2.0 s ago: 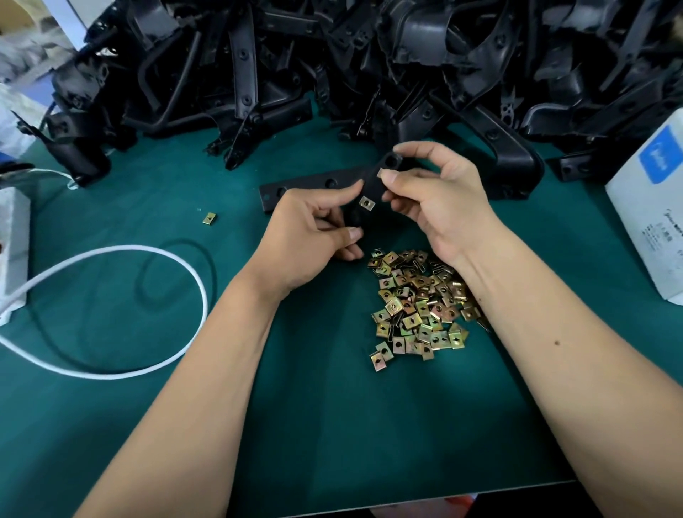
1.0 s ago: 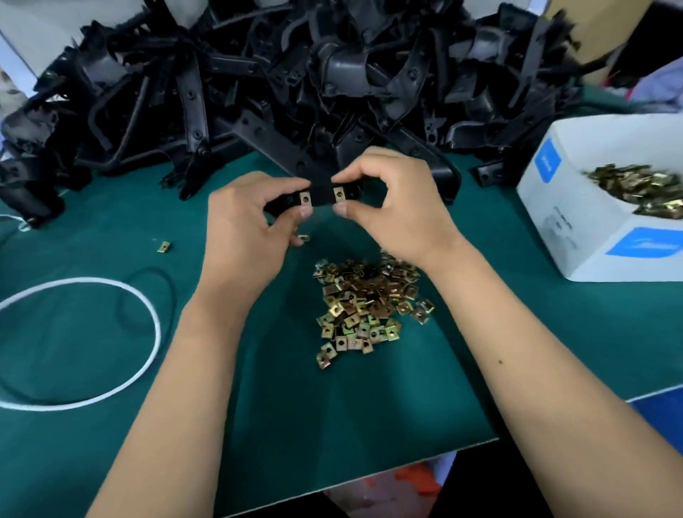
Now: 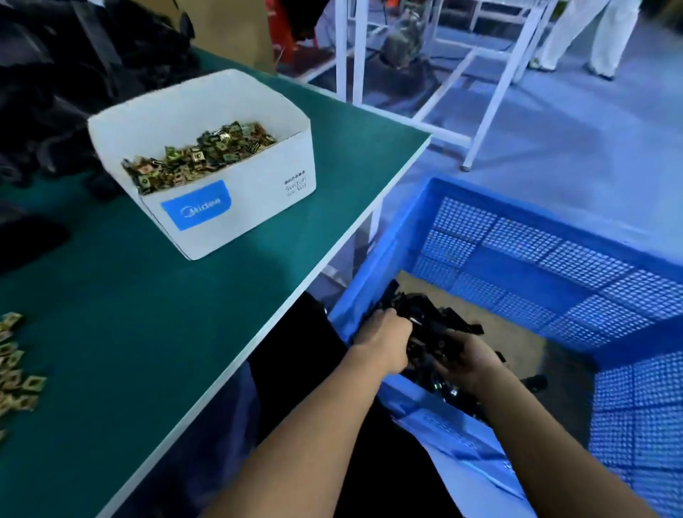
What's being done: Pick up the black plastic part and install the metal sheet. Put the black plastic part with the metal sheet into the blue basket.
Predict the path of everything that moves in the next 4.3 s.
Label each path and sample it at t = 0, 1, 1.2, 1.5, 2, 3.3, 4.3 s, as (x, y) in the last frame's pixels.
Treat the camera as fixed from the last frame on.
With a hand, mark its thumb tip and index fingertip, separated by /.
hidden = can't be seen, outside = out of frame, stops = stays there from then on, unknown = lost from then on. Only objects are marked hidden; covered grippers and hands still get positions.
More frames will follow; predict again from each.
left hand: (400, 349)/(401, 334) outside outside outside outside outside outside
right hand: (439, 343)/(436, 349) outside outside outside outside outside outside

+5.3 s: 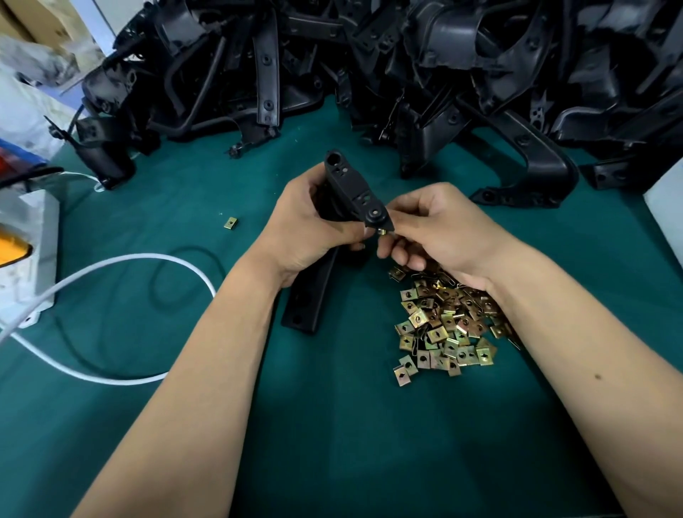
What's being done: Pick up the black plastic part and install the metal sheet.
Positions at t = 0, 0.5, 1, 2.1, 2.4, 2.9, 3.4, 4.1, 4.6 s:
black plastic bracket: (333, 219) (334, 220) (314, 221) (327, 218) (328, 217) (336, 220) (336, 230) (319, 227) (331, 242)
brass metal clip: (382, 230) (384, 213) (386, 194) (373, 209) (371, 212) (371, 217) (350, 168) (362, 214) (381, 238)
brass metal clip: hidden hidden hidden hidden hidden hidden hidden (390, 183) (381, 200)
left hand: (372, 234)/(357, 199) (374, 233)/(359, 200) (348, 238)/(342, 210) (355, 237)/(347, 206) (357, 237)/(348, 207) (364, 236)/(352, 206) (376, 196)/(365, 190) (355, 244)/(354, 210) (365, 215)/(368, 208)
right hand: (378, 215)/(374, 233) (380, 215)/(377, 229) (395, 198)/(389, 193) (383, 217)/(372, 201) (380, 212)/(370, 203) (371, 208)/(376, 199) (382, 195)/(376, 192) (398, 190)/(379, 179) (389, 201)/(378, 198)

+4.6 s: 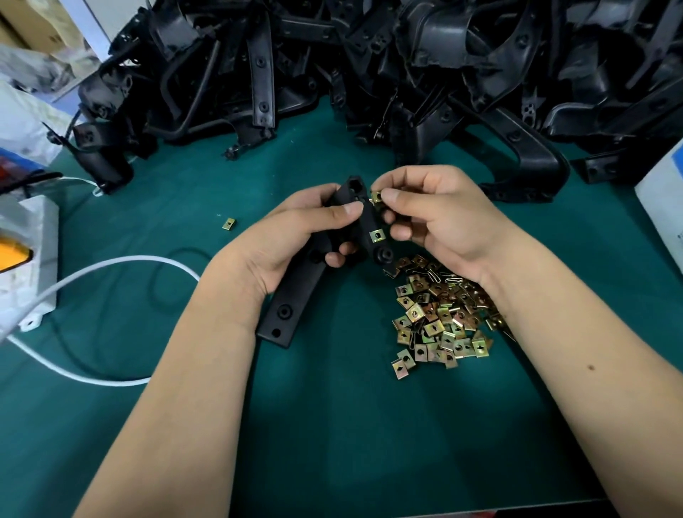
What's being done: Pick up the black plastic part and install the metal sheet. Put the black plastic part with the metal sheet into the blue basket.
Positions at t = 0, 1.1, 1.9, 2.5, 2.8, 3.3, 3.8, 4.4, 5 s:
black plastic bracket: (329, 240) (336, 244) (330, 229) (558, 207) outside outside hidden hidden hidden
black plastic bracket: (533, 153) (533, 153) (533, 153) (533, 153) (533, 153) (533, 153) (533, 153) (533, 153) (500, 123)
brass metal clip: (377, 235) (385, 247) (373, 199) (677, 169) hidden hidden hidden hidden hidden
brass metal clip: (377, 198) (378, 209) (349, 173) (654, 112) hidden hidden hidden hidden hidden
left hand: (361, 213)/(364, 206) (370, 221)/(367, 221) (341, 179)/(345, 185) (633, 123)/(643, 87) outside outside outside (425, 181)/(431, 177) (315, 187)/(319, 183)
right hand: (384, 199)/(373, 196) (382, 210)/(388, 189) (357, 214)/(374, 212) (613, 176)/(615, 177) outside outside outside (453, 193)/(444, 175) (450, 177)/(453, 128)

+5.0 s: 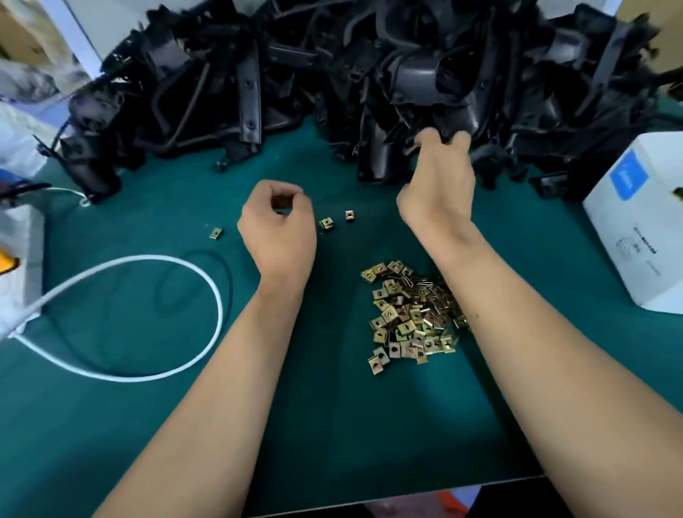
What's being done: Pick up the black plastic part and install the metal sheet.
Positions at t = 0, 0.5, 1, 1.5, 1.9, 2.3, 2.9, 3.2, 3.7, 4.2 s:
black plastic bracket: (464, 144) (319, 144) (246, 150) (275, 144) (268, 193) (260, 203) (260, 203) (259, 190) (302, 204) (318, 206)
brass metal clip: hidden hidden hidden (366, 239) (360, 213) (361, 226) (382, 200) (377, 202) (372, 199) (367, 212)
left hand: (298, 200)/(302, 196) (303, 174)/(292, 160) (251, 181)/(252, 184) (307, 171)/(313, 174) (343, 199)/(325, 198) (361, 218)/(342, 216) (349, 194)/(345, 222) (276, 161)/(270, 189) (368, 239)/(320, 155) (390, 250)/(348, 160)
right hand: (422, 192)/(424, 148) (380, 74)/(353, 100) (334, 224)/(346, 211) (354, 227)/(365, 235) (361, 217)/(357, 207) (362, 232)/(365, 217) (384, 210)/(376, 195) (383, 205)/(375, 199) (377, 192)/(372, 208) (370, 208)/(367, 221)

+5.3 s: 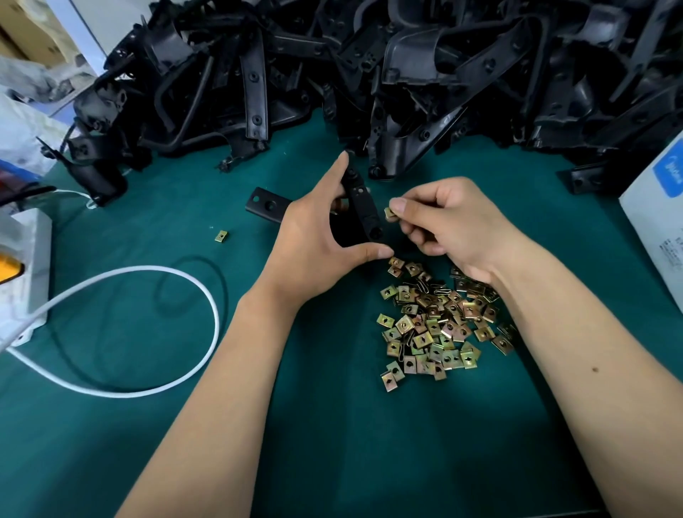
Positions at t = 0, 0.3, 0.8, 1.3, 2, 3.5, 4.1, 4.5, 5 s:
black plastic bracket: (331, 216) (331, 215) (331, 216) (331, 216) (318, 210) (335, 215) (354, 222) (355, 224) (359, 224)
brass metal clip: (391, 215) (382, 217) (385, 216) (384, 222) (359, 209) (371, 218) (389, 234) (390, 235) (395, 238)
left hand: (389, 253)/(342, 157) (386, 253)/(340, 160) (391, 253)/(345, 157) (392, 255)/(344, 156) (380, 237)/(318, 144) (392, 248)/(339, 152) (399, 271)/(362, 167) (404, 271)/(364, 165) (407, 274)/(369, 168)
right hand: (393, 207)/(389, 220) (384, 212)/(384, 223) (387, 209)/(387, 222) (384, 214)/(384, 226) (378, 202)/(371, 215) (391, 197)/(388, 184) (397, 185)/(392, 194) (394, 188)/(392, 196) (386, 193)/(394, 214)

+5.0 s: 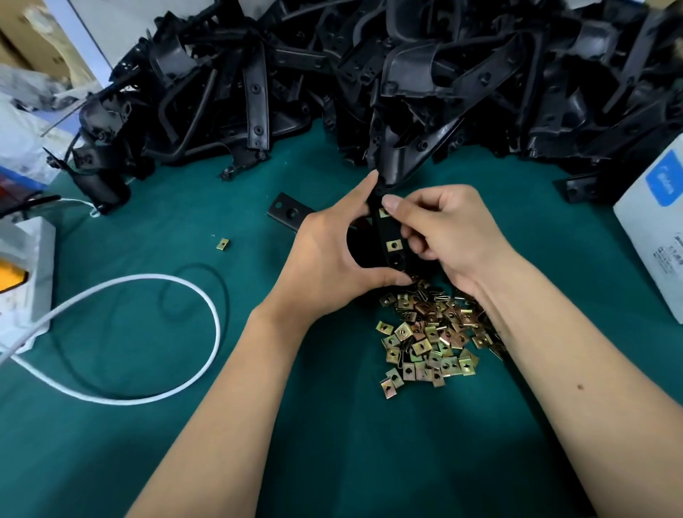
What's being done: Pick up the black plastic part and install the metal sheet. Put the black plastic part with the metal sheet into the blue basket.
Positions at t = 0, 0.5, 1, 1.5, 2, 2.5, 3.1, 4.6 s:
black plastic bracket: (359, 233) (455, 208) outside outside hidden hidden hidden hidden
black plastic bracket: (404, 155) (404, 155) (404, 155) (404, 155) (404, 155) (402, 144) (338, 111) (298, 190)
brass metal clip: (384, 213) outside outside hidden hidden hidden hidden hidden
left hand: (406, 281)/(368, 177) (490, 207)/(447, 106) unknown
right hand: (385, 201)/(393, 222) (491, 159)/(473, 204) outside outside outside (401, 206)/(391, 166) (338, 123)/(339, 66) (374, 252)/(376, 247)

